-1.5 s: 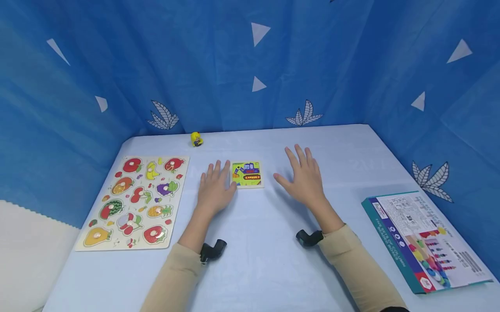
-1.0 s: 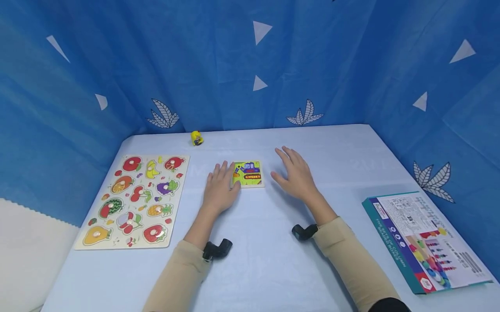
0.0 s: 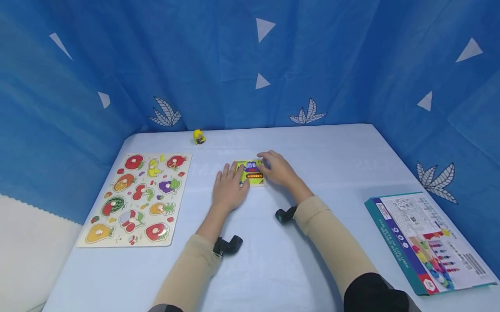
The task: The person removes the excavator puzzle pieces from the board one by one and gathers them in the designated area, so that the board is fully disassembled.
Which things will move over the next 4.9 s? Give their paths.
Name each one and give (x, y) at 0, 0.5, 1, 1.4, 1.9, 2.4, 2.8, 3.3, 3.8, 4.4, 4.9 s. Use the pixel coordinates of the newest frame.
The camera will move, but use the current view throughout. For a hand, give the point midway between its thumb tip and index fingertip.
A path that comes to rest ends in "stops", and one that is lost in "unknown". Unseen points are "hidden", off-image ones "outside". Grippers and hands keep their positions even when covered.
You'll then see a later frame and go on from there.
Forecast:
green and blue jigsaw corner piece: (258, 164) (258, 164) (258, 162) (257, 162) (275, 155) (309, 148) (318, 147) stops
right hand: (257, 161) (256, 164) (255, 163) (254, 163) (272, 155) (307, 147) (317, 146) (319, 146) (319, 148) (320, 146) (308, 142)

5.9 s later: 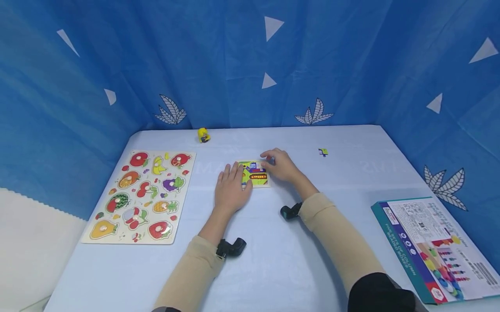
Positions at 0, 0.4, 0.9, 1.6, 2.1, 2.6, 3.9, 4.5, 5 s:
jigsaw piece with cab window: (253, 165) (253, 165) (253, 166) (253, 165) (253, 165) (252, 164) (251, 164) (254, 161) (289, 150)
right hand: (261, 160) (257, 165) (256, 164) (255, 165) (253, 163) (253, 163) (249, 163) (253, 161) (289, 149)

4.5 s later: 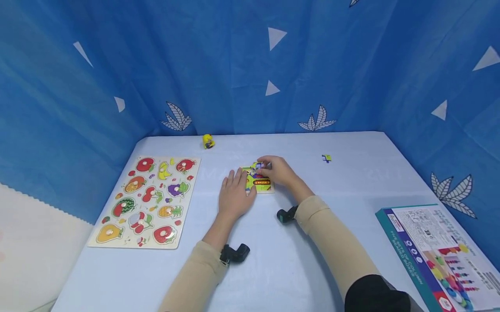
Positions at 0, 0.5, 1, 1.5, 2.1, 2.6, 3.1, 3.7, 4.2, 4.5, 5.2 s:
jigsaw piece with cab window: (257, 166) (292, 156) (307, 154) stops
right hand: (257, 166) (292, 155) (308, 154) (309, 155) (294, 153) (275, 158) (254, 166) (248, 170) stops

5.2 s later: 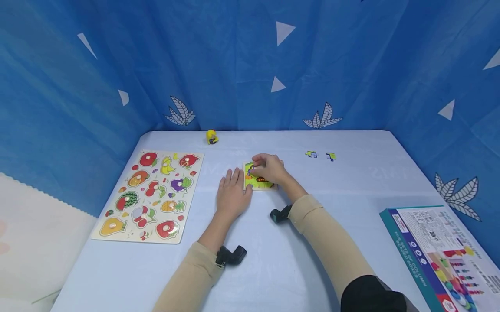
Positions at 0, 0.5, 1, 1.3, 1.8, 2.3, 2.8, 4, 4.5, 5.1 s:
green jigsaw piece with excavator arm: (251, 167) (250, 168) (251, 167) (253, 166) (264, 162) (283, 152) (292, 151) (295, 154) stops
right hand: (250, 165) (249, 167) (250, 167) (252, 165) (262, 160) (283, 150) (293, 149) (296, 152) (293, 152) (277, 161)

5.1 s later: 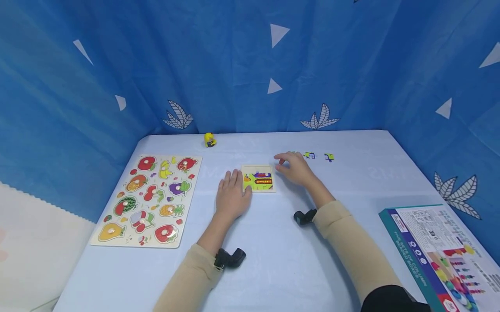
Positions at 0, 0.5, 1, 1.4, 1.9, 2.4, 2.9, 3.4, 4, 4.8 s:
purple and red jigsaw edge piece: (267, 177) (267, 177) (267, 177) (267, 177) (267, 175) (267, 175) (267, 176) (267, 175) (268, 176) (293, 167)
right hand: (275, 162) (269, 173) (268, 175) (268, 176) (268, 177) (265, 176) (265, 177) (264, 174) (264, 176) (290, 167)

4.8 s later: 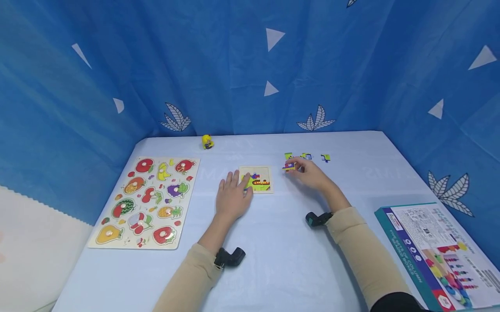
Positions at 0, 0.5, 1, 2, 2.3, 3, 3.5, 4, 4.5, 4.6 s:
purple and red jigsaw edge piece: (290, 167) (324, 168) (330, 171) hidden hidden (328, 173) stops
right hand: (287, 168) (322, 168) (329, 172) (324, 165) (301, 167) (259, 173) (254, 177) stops

